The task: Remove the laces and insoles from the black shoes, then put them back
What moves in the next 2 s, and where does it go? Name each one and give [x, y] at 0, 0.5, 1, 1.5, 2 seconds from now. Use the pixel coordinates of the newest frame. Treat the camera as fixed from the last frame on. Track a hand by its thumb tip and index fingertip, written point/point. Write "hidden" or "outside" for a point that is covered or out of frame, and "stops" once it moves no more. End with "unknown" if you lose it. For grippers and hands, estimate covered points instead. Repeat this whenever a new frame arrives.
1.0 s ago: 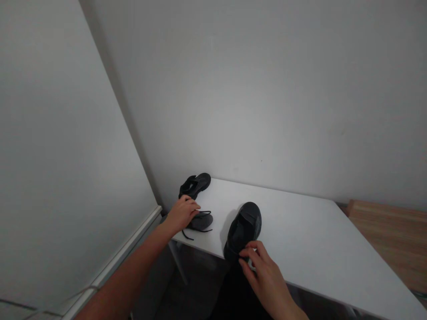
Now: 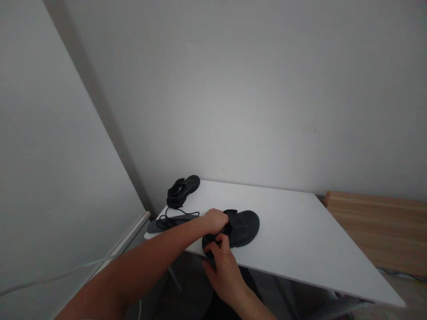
left hand: [223, 226]/[222, 227] [223, 234]/[221, 235] [223, 236]/[221, 235] [225, 226]/[226, 222] [183, 203]/[188, 201]
right hand: [211, 264]/[205, 253] [231, 255]/[225, 253] [243, 239]/[241, 237] [231, 238]/[226, 230] [229, 235]/[228, 228]

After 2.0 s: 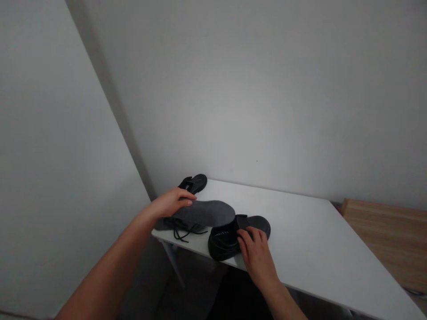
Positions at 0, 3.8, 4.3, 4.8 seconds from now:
black shoe: [238, 236] [205, 194] stops
gray felt insole: [202, 213] [188, 223] [186, 224] [228, 247]
left hand: [192, 204]/[197, 201] [194, 201]/[192, 196] [175, 225]/[174, 213] [205, 244]/[208, 242]

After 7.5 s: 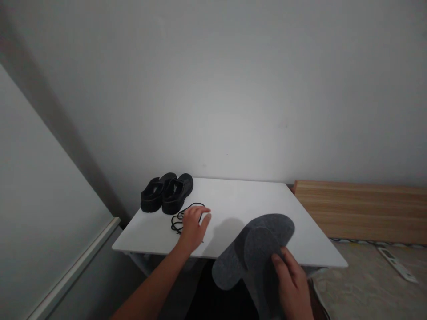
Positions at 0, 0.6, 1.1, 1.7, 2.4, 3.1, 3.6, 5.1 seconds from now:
gray felt insole: [248, 246] [228, 246] [230, 248] [235, 260] [233, 255] [222, 227] [244, 246] [243, 262]
gray felt insole: [263, 271] [262, 255] [248, 257] [282, 262] [268, 263] [239, 265] [214, 264] [210, 261]
left hand: [209, 216]/[212, 213] [226, 243]/[232, 237] [238, 265]/[243, 250] [228, 248]/[244, 250] [228, 249]/[233, 235] [225, 244]/[229, 227] [214, 242]/[220, 231] [194, 227]/[213, 222]
right hand: [273, 256]/[269, 259] [267, 233]/[261, 230] [255, 240]/[254, 236] [271, 241]/[264, 238] [260, 238]/[253, 244] [252, 243]/[247, 247] [257, 240]/[252, 229] [253, 246]/[256, 227]

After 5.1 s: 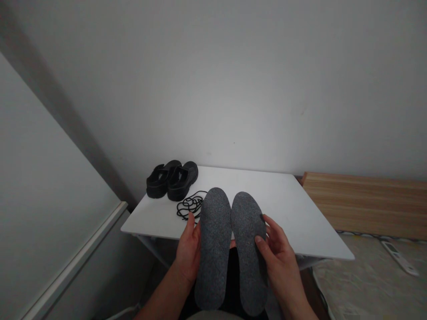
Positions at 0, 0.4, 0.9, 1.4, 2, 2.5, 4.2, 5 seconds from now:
gray felt insole: [250, 251] [251, 251] [250, 249] [230, 250] [227, 250] [254, 241] [237, 248] [243, 244]
gray felt insole: [214, 247] [215, 246] [216, 247] [215, 272] [213, 277] [221, 245] hidden [217, 248]
left hand: [199, 214]/[217, 210] [214, 228]/[215, 213] [215, 227]/[215, 212] [216, 221]/[235, 225] [218, 220]/[234, 222] [212, 216]/[229, 216] unknown
right hand: [259, 235]/[263, 217] [261, 235]/[268, 215] [259, 236]/[263, 218] [232, 268]/[223, 247] [242, 255]/[239, 242] [259, 247]/[253, 247] [250, 253]/[246, 261] [256, 250]/[252, 254]

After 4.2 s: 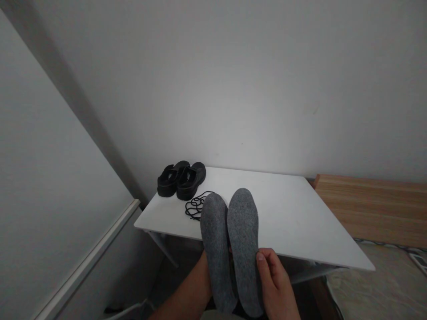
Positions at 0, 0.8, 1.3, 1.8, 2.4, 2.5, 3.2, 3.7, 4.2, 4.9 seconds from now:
gray felt insole: [245, 249] [250, 245] [255, 243] [254, 243] [264, 249] [261, 251] [209, 246] [175, 234] [162, 214] [165, 210]
gray felt insole: hidden [225, 248] [224, 247] [225, 245] [210, 242] [211, 244] [205, 277] [169, 262] hidden hidden
black shoelace: [197, 204] [197, 204] [197, 204] [197, 204] [197, 204] [197, 204] [197, 204] [197, 204] [203, 204] [242, 224]
black shoelace: [193, 208] [193, 208] [193, 208] [193, 208] [193, 208] [193, 208] [193, 208] [193, 208] [198, 205] [234, 223]
right hand: [257, 254]/[254, 262] [264, 252]/[260, 256] [270, 252]/[266, 256] [270, 254]/[265, 256] [263, 263]/[254, 262] [259, 262]/[251, 262] [219, 249]/[218, 257] [188, 234]/[189, 242] [202, 223]/[198, 218] [271, 229]/[272, 236]

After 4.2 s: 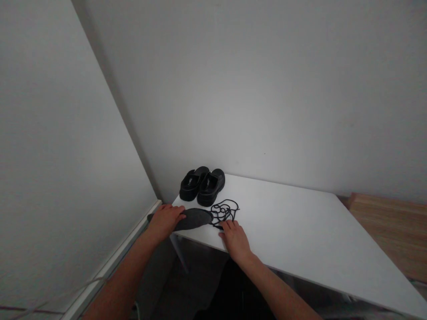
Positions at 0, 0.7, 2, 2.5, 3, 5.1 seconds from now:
black shoelace: [225, 212] [273, 241] [303, 277] [296, 272] [295, 285] [249, 228]
black shoelace: [220, 212] [263, 239] hidden [286, 285] [228, 261] hidden
left hand: [184, 215]/[183, 214] [191, 215]/[200, 211] [294, 273]/[294, 281] [287, 261]/[291, 265] [215, 213]/[218, 218] [246, 221]/[247, 224]
right hand: [223, 232]/[220, 226] [307, 251]/[308, 259] [294, 278]/[292, 291] [291, 275]/[283, 286] [293, 270]/[291, 285] unknown

